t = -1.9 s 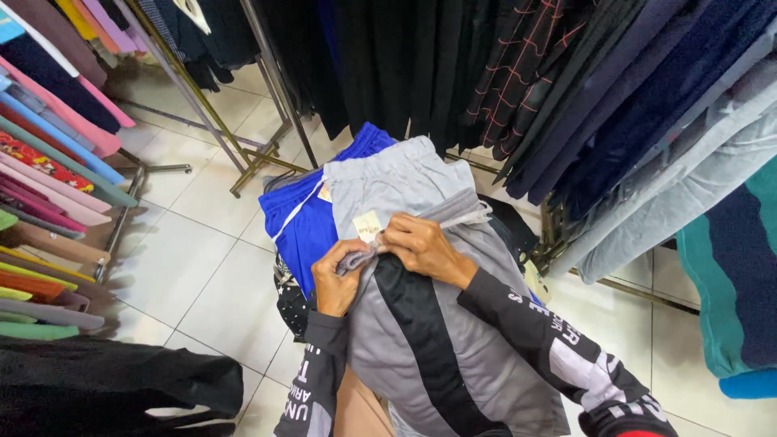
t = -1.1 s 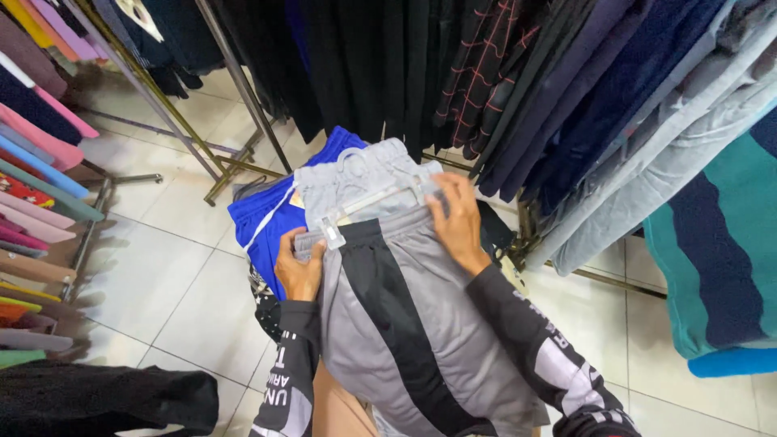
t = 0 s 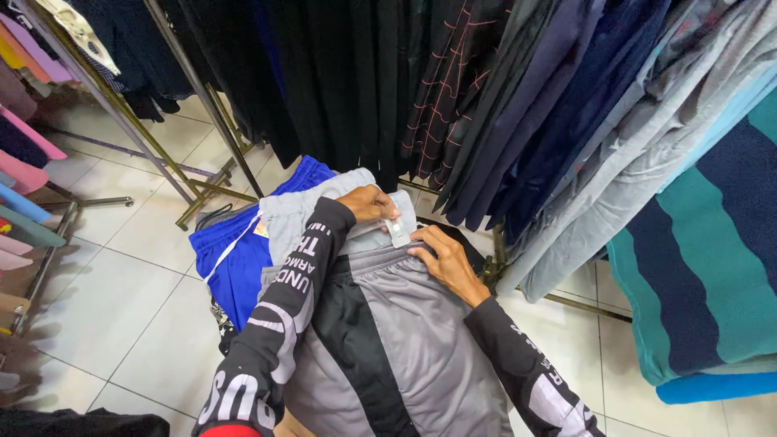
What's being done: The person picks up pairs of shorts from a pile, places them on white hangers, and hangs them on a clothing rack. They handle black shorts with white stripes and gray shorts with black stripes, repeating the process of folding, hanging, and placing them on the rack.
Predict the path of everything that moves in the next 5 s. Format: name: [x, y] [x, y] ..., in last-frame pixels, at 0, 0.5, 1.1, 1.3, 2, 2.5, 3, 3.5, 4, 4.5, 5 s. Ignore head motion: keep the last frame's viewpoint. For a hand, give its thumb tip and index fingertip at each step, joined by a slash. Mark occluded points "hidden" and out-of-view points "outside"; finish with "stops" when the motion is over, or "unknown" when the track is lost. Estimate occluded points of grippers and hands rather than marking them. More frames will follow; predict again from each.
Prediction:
gray shorts with black stripe: [388, 342] [386, 345] [391, 347] [390, 348] [393, 344] [389, 344] [370, 364] [374, 379] [383, 389] stops
clear plastic clip hanger: [362, 231] [363, 226] [361, 229] [360, 230] [363, 241] [366, 237] [360, 253] [363, 266] [377, 273] [373, 285] [370, 290]
left hand: [395, 214]/[394, 216] [391, 208]/[390, 208] [390, 212]/[388, 212] [391, 211]/[388, 212] [393, 223]/[391, 222] [374, 217]/[381, 202] [296, 298]/[283, 288] [304, 316]/[298, 309] [302, 319]/[306, 322] [310, 325]/[303, 326] [308, 328]/[305, 319]
right hand: [412, 249]/[409, 238] [414, 251]/[411, 249] [414, 247]/[412, 240] [416, 249]/[413, 241] [410, 239]/[407, 227] [404, 234]/[400, 218] [301, 266]/[295, 249] [304, 299]/[304, 290] [317, 304]/[331, 303] [324, 311]/[335, 318] [320, 314]/[331, 323]

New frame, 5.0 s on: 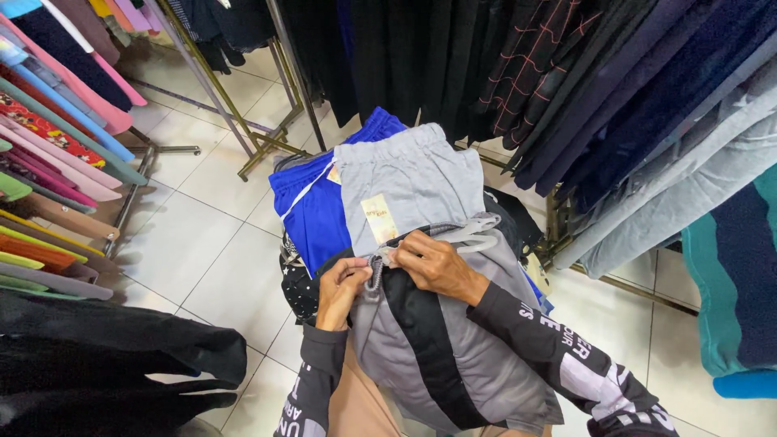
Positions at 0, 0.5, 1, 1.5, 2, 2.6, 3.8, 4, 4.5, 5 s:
gray shorts with black stripe: [443, 337] [446, 332] [444, 333] [444, 335] [445, 334] [434, 322] [433, 353] [427, 365] [341, 407] [438, 343]
clear plastic clip hanger: [443, 238] [447, 236] [449, 238] [449, 241] [449, 244] [437, 225] [368, 253] [336, 306] [339, 329] [413, 215]
left hand: [369, 274]/[366, 265] [367, 265]/[375, 258] [357, 255]/[363, 255] [370, 269]/[368, 262] [375, 270]/[378, 271] [354, 233]/[352, 234] [388, 279]/[387, 266] [331, 349]/[351, 313] [238, 375]/[302, 346] [346, 222]/[372, 213]
right hand: [393, 256]/[402, 265] [398, 254]/[408, 266] [397, 251]/[404, 266] [395, 260]/[399, 272] [398, 265]/[398, 274] [373, 226]/[372, 222] [405, 289]/[415, 289] [394, 271]/[387, 271] [457, 328]/[454, 292] [506, 232]/[511, 208]

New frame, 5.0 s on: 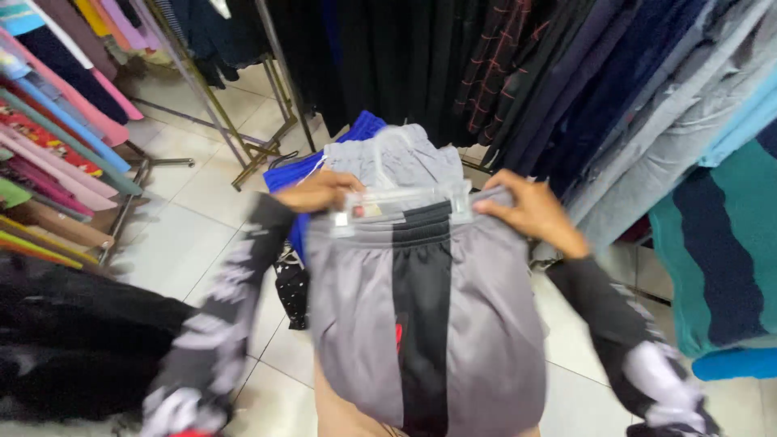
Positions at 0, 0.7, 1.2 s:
left hand: [337, 205]/[362, 198] [421, 229]/[421, 219] [437, 226]/[429, 220]
right hand: [483, 211]/[487, 189] [453, 219]/[452, 201] [454, 208]/[457, 201]

